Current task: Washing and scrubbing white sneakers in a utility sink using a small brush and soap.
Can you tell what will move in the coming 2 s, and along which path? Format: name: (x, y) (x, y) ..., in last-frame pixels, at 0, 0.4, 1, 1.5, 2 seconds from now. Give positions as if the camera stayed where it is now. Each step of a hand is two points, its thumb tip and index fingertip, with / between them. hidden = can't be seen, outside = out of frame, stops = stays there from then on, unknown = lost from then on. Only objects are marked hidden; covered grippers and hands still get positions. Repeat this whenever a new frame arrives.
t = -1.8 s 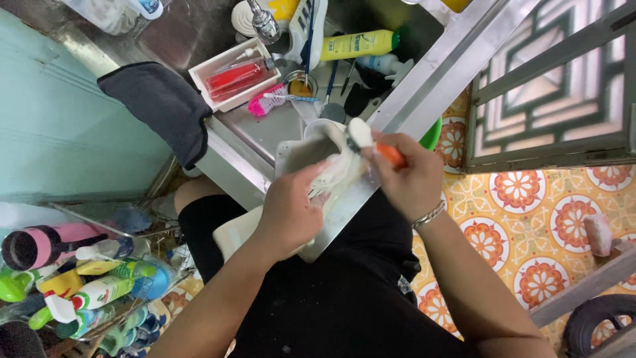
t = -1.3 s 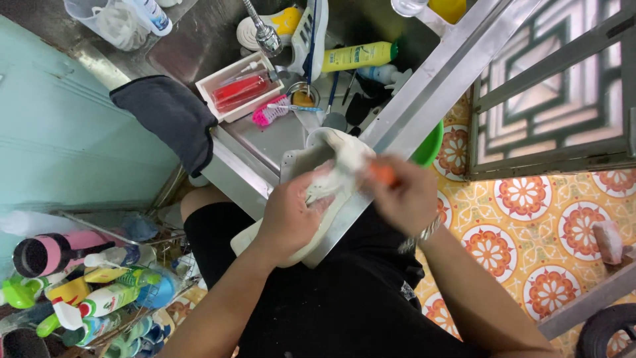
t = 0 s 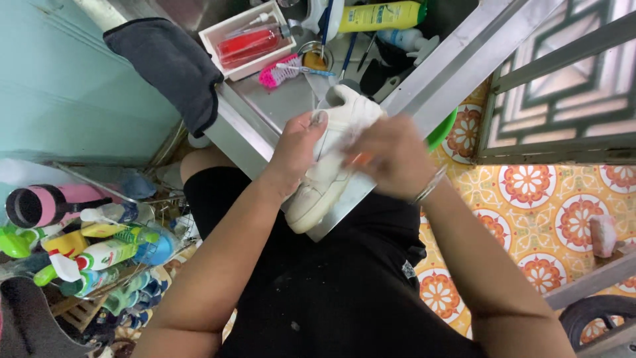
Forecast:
white sneaker: (333, 154) (335, 148) (330, 147) (336, 145) (328, 138)
orange-handled white scrub brush: (353, 160) (328, 189) (338, 171) (363, 165) (377, 161)
left hand: (326, 116)/(343, 119) (323, 114)/(339, 116) (312, 129)/(341, 130) (327, 145)/(340, 143) (315, 130)/(312, 134)
right hand: (346, 170)/(344, 159) (335, 186)/(331, 177) (331, 181)/(334, 166) (357, 176)/(359, 159) (359, 185)/(364, 176)

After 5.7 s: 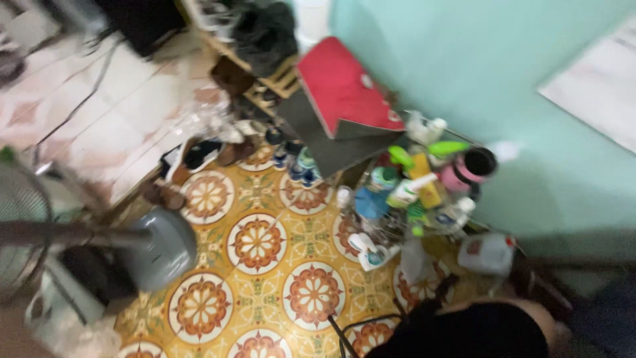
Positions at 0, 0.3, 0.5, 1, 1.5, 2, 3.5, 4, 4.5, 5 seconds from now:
left hand: (83, 286)/(82, 275) (192, 279)/(193, 270) (275, 245)/(277, 237) outside outside outside outside outside outside outside

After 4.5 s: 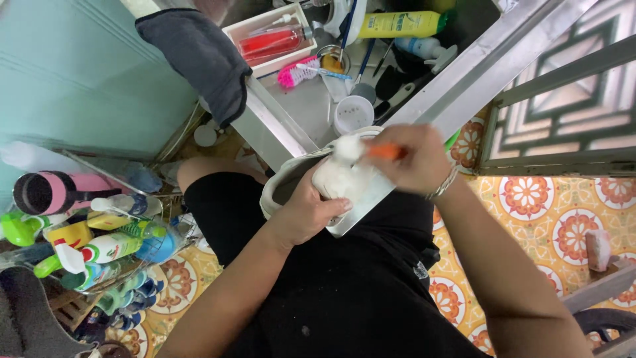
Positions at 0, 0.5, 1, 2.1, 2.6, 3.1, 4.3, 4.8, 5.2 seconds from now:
white sneaker: (323, 175) (327, 171) (306, 148) (311, 149) (313, 153) (317, 148) (339, 147) (336, 145) (338, 152)
orange-handled white scrub brush: (370, 150) (369, 176) (413, 85) (380, 93) (363, 139) (368, 144) (372, 137) (342, 171) (372, 140)
left hand: (347, 203)/(354, 159) (314, 157)/(346, 149) (263, 145)/(300, 128) (301, 159)/(319, 130) (304, 162)/(320, 135) (296, 153)/(318, 129) (261, 119)/(324, 110) (261, 114)/(321, 105) (267, 115)/(332, 105)
right hand: (358, 168)/(361, 156) (364, 181)/(367, 167) (405, 95)/(409, 82) (373, 107)/(377, 91) (368, 138)/(373, 124) (374, 145)/(379, 130) (371, 139)/(378, 122) (362, 164)/(356, 150) (361, 158)/(361, 141)

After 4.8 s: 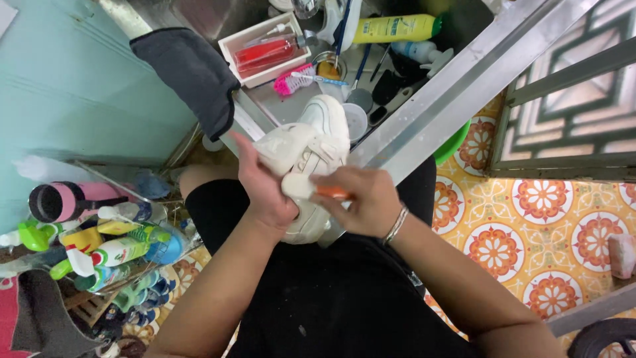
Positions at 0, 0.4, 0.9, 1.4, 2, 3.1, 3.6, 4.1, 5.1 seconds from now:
white sneaker: (312, 164) (314, 171) (324, 155) (315, 145) (327, 137) (296, 89) (335, 93) (336, 102) (345, 96)
orange-handled white scrub brush: (318, 189) (345, 160) (323, 210) (357, 162) (360, 128) hidden (336, 103) (345, 146) (345, 150)
left hand: (236, 135)/(297, 125) (241, 136)/(309, 124) (240, 123)/(337, 117) (256, 133)/(326, 109) (280, 139)/(305, 134) (265, 104)/(297, 98) (306, 91)/(342, 93) (310, 103)/(336, 102) (331, 107)/(338, 100)
right hand: (339, 182)/(331, 169) (337, 177)/(336, 160) (337, 202)/(334, 188) (343, 189)/(359, 149) (349, 191)/(345, 145) (351, 120)/(348, 116) (370, 127)/(376, 118) (353, 153)/(358, 143) (357, 160)/(360, 164)

